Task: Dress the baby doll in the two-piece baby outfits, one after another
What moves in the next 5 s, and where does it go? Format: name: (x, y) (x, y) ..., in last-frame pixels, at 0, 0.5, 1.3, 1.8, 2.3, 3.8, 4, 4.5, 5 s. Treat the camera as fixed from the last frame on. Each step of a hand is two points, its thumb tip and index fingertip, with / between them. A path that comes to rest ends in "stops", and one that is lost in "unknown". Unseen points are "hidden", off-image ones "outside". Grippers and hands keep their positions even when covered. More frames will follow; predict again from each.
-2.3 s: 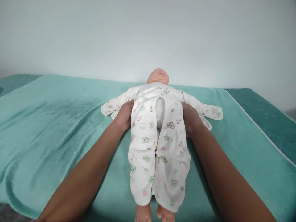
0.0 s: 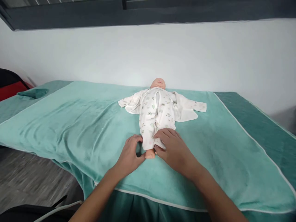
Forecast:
white patterned baby pants: (156, 116) (157, 116) (157, 119) (158, 116) (157, 121) (156, 122) (156, 120) (157, 124) (156, 130)
left hand: (145, 151)/(144, 142) (141, 146)/(141, 144) (145, 143)/(148, 140) (161, 148)/(162, 147) (154, 157)/(156, 159) (148, 112)/(149, 109) (147, 112)/(148, 110) (146, 115)/(146, 117) (144, 125)/(141, 130)
right hand: (157, 144)/(154, 140) (150, 144)/(152, 146) (168, 151)/(166, 145) (171, 149)/(169, 151) (172, 162)/(172, 164) (167, 119)/(163, 117) (167, 116)/(164, 115) (170, 122)/(166, 122) (179, 126)/(175, 122)

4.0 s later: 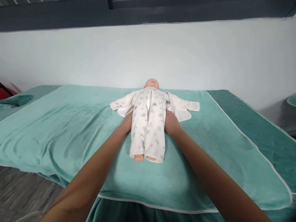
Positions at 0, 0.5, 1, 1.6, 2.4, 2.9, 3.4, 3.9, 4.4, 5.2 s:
baby doll: (150, 104) (150, 107) (151, 110) stops
white patterned baby pants: (148, 123) (150, 128) (149, 134) stops
white patterned baby shirt: (176, 106) (177, 108) (176, 109) (175, 114) (164, 104) (158, 106) (149, 113) (153, 112) stops
left hand: (140, 115)/(141, 112) (139, 119)/(139, 120) (137, 130)/(134, 134) (125, 123)/(129, 124) (119, 115)/(117, 118) (131, 101)/(132, 104) (136, 106)/(140, 105) (149, 90)/(152, 90) (153, 88)/(152, 90) (153, 90)/(152, 90)
right hand: (161, 118)/(158, 118) (164, 125)/(160, 124) (173, 128)/(168, 124) (185, 129)/(179, 129) (155, 121)/(157, 124) (161, 123)/(162, 128) (160, 100)/(162, 105) (156, 90)/(159, 93) (156, 87)/(155, 91) (155, 88)/(154, 91)

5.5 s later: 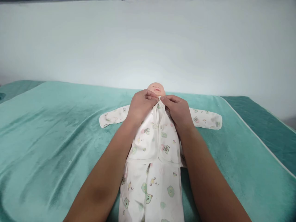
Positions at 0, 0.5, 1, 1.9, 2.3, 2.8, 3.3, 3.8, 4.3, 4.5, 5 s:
left hand: (159, 100)/(156, 98) (159, 101)/(157, 98) (158, 96)/(156, 99) (157, 102)/(157, 98) (159, 100)/(158, 102) (156, 99)/(156, 100) (151, 106)/(159, 106) (149, 107)/(157, 101) (149, 108)/(157, 102) (149, 107)/(157, 101) (151, 107)/(158, 105)
right hand: (162, 97)/(160, 101) (162, 98)/(162, 101) (159, 101)/(156, 102) (159, 105)/(161, 99) (159, 105)/(161, 100) (166, 103)/(157, 104) (169, 115)/(158, 112) (163, 112)/(156, 105) (162, 109)/(156, 106) (162, 108)/(155, 104) (163, 110)/(158, 104)

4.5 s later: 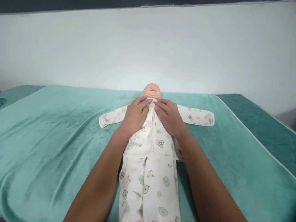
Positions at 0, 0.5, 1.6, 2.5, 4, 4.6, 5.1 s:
left hand: (145, 106)/(153, 100) (147, 106)/(154, 104) (152, 110)/(153, 112) (156, 109)/(154, 114) (152, 115)/(152, 116) (152, 108)/(152, 113) (156, 128)/(154, 128)
right hand: (157, 107)/(151, 103) (158, 108)/(154, 103) (158, 111)/(160, 112) (154, 117)/(154, 112) (157, 117)/(156, 113) (154, 116)/(161, 121) (159, 126)/(170, 134)

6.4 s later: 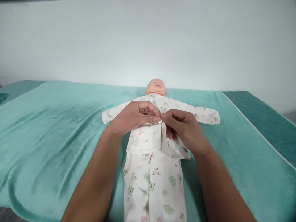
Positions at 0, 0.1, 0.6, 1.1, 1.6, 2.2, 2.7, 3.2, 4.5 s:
white patterned baby shirt: (158, 128) (157, 128) (157, 129) (157, 129) (156, 129) (157, 127) (157, 126) (157, 126) (156, 121)
left hand: (162, 119)/(157, 117) (162, 119)/(158, 118) (163, 122)/(159, 120) (161, 122)/(157, 119) (160, 123)/(156, 120) (156, 106)/(156, 107) (153, 104)/(161, 100) (152, 105)/(159, 96) (109, 120)/(108, 109)
right hand: (161, 112)/(168, 129) (161, 112)/(168, 128) (162, 109)/(167, 122) (161, 111)/(166, 121) (160, 118)/(162, 119) (167, 112)/(169, 114) (164, 112)/(161, 104) (161, 104)/(154, 104) (210, 116)/(212, 111)

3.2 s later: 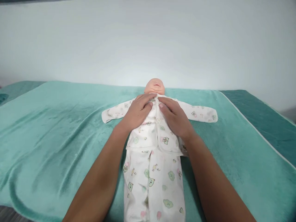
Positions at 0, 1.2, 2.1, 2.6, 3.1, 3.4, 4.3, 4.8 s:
left hand: (151, 103)/(158, 95) (109, 119)/(108, 108) (101, 111)/(99, 104) (98, 115)/(101, 108) (99, 113)/(102, 109) (99, 113)/(102, 109) (123, 159)/(131, 159) (122, 156)/(132, 146)
right hand: (160, 102)/(153, 103) (208, 114)/(211, 109) (215, 118)/(212, 113) (215, 116)/(213, 111) (162, 102)/(156, 96) (159, 99)/(151, 95) (174, 192)/(173, 175) (162, 148)/(156, 146)

